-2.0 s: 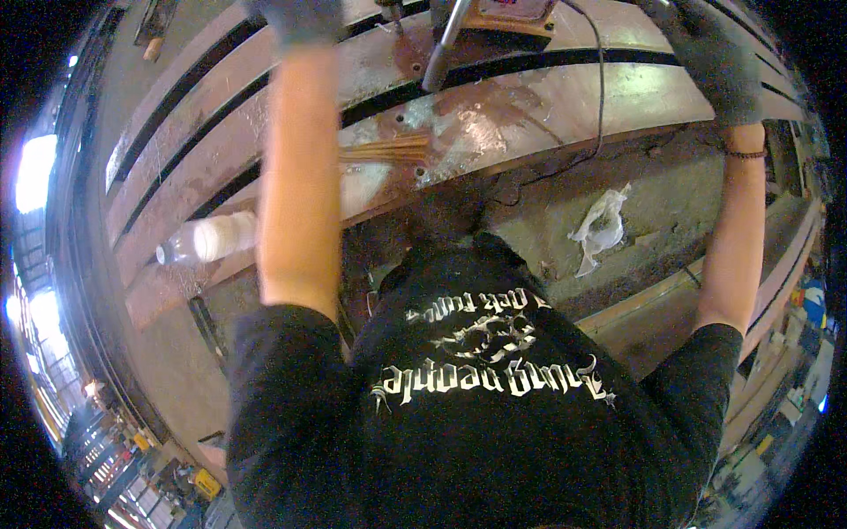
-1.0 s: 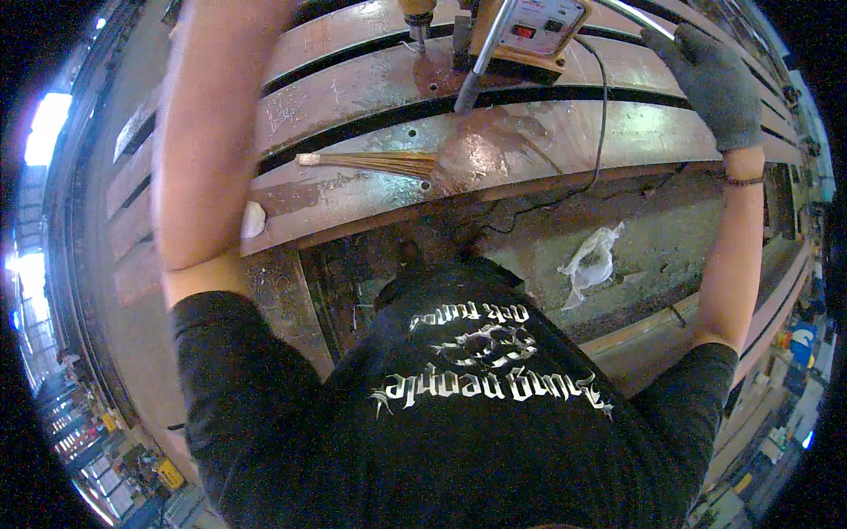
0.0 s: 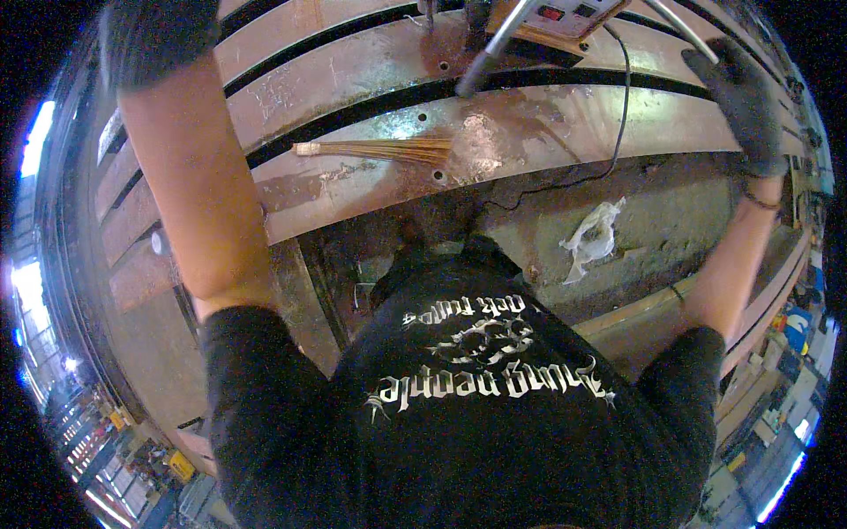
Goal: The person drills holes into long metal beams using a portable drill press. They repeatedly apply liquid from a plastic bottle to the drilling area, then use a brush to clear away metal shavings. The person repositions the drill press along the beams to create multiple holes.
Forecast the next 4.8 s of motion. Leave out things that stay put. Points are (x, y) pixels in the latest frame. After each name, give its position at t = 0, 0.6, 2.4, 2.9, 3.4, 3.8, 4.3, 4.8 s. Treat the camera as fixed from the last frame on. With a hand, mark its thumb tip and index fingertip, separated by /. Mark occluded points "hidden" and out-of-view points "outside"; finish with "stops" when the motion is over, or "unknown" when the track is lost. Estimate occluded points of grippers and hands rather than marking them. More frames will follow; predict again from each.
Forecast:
yellow portable drill press with three-spoke feed handle: (545, 16) (557, 14) (549, 14) (550, 9) (552, 4) outside outside outside
right hand: (688, 56)/(703, 53) (456, 63)/(455, 67) (670, 67)/(692, 81) (681, 68)/(702, 67) (690, 64)/(708, 62) (693, 58)/(711, 64) (705, 46)/(729, 53) unknown

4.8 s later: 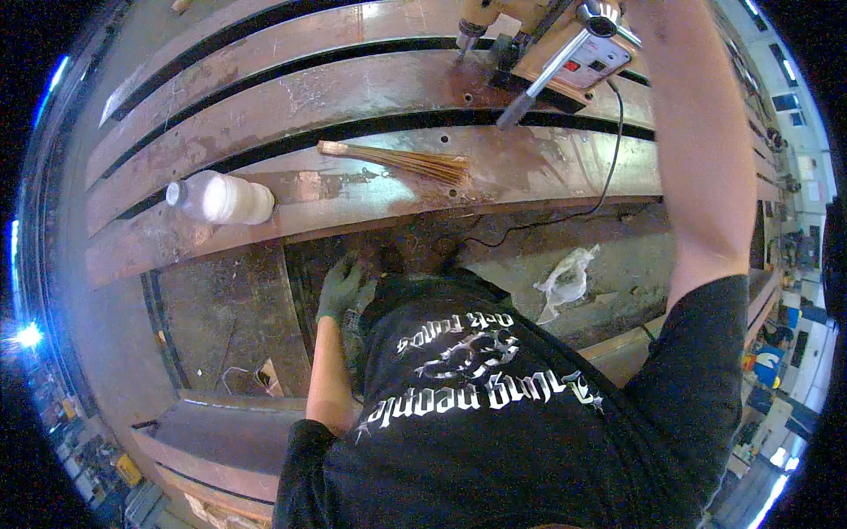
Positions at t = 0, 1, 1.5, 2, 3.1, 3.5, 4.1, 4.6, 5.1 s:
plastic bottle of white liquid: (222, 200) (222, 200) (222, 200) (221, 205) (451, 193) (466, 194) stops
yellow portable drill press with three-spoke feed handle: (564, 43) (567, 47) (563, 58) (553, 44) (512, 29) (504, 30) (501, 28) (514, 31) (506, 30)
left hand: (366, 268)/(359, 260) (348, 270)/(341, 272) (295, 304)/(287, 307) (249, 217)/(203, 215) (454, 180)/(468, 186) (463, 175)/(484, 189) stops

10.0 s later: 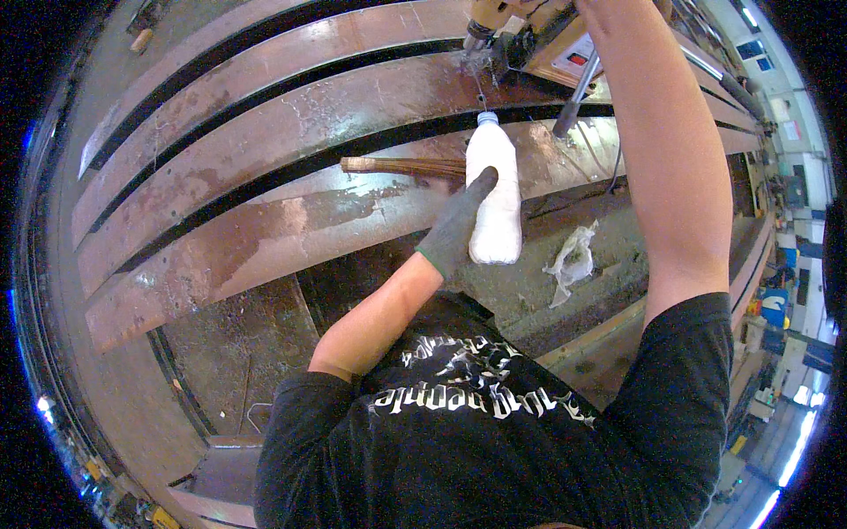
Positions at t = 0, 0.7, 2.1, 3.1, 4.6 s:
plastic bottle of white liquid: (494, 190) (515, 188) (548, 216) (524, 216) (524, 208)
yellow portable drill press with three-spoke feed handle: (566, 32) (686, 55) (604, 17) (548, 0) outside
left hand: (488, 170)/(505, 181) (511, 160)/(506, 155) outside outside outside
right hand: outside (540, 34)/outside (543, 232)/(524, 213) (521, 229)/(500, 208) (523, 225)/(499, 203)

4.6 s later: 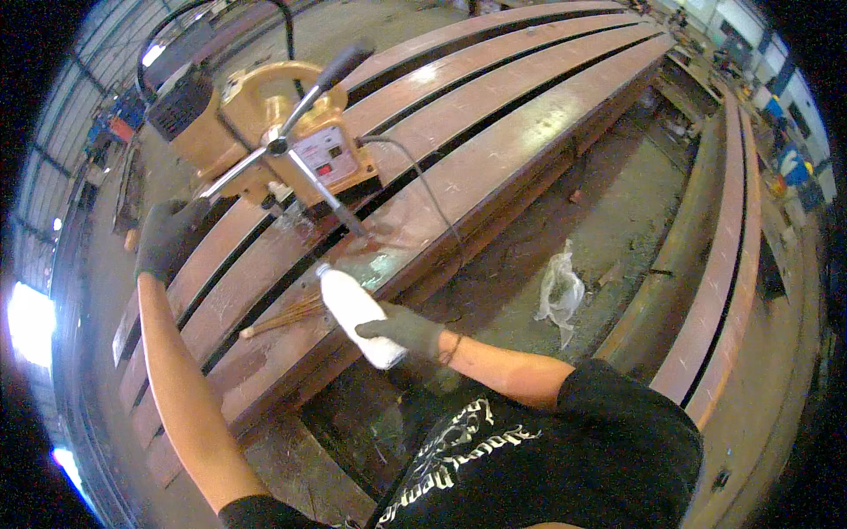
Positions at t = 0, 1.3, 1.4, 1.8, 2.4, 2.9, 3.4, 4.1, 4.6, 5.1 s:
plastic bottle of white liquid: (359, 316) (367, 333) (365, 335) (369, 327) (370, 323) (329, 244) stops
left hand: (205, 201)/(198, 225) (206, 205)/(201, 229) (207, 205)/(200, 229) (217, 196)/(204, 223) (221, 195)/(212, 214) (223, 198)/(213, 222) stops
right hand: (359, 332)/(355, 317) (351, 330)/(353, 330) (351, 329)/(351, 329) (358, 322)/(358, 326) (367, 316)/(365, 325) (327, 263)/(330, 213) (397, 309)/(399, 297) (444, 393)/(439, 383) (448, 397)/(443, 387) (448, 404)/(441, 393)

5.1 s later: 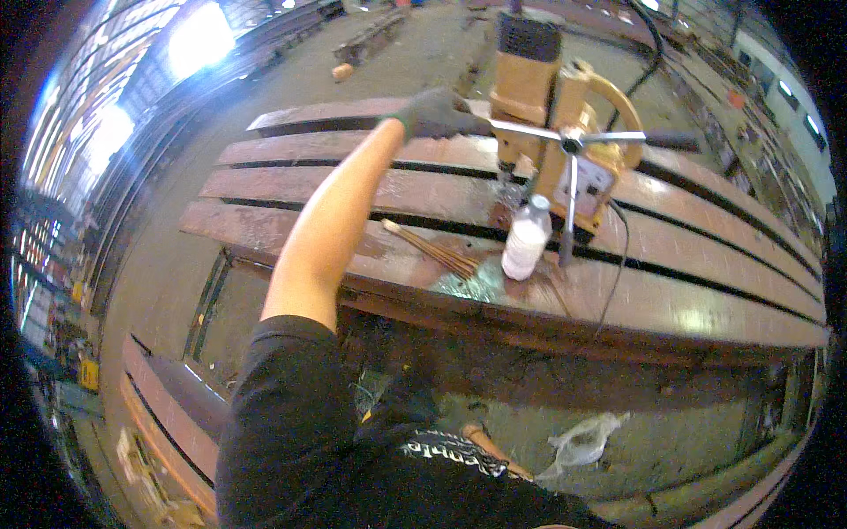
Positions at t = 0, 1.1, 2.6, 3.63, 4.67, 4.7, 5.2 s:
plastic bottle of white liquid: (527, 239) (527, 239) (500, 288) (507, 284) (510, 283) (509, 284) (529, 272)
left hand: (492, 129)/(461, 134) (489, 132)/(454, 137) (492, 132)/(454, 139) (489, 134)/(461, 142) (481, 138)/(458, 145) (481, 138)/(458, 145) (482, 143)/(460, 152)
right hand: (443, 426)/(446, 414) (434, 425)/(439, 411) (497, 290)/(493, 291) (497, 289)/(494, 291) (496, 281)/(494, 280) (496, 282)/(494, 281) (507, 288)/(516, 268)

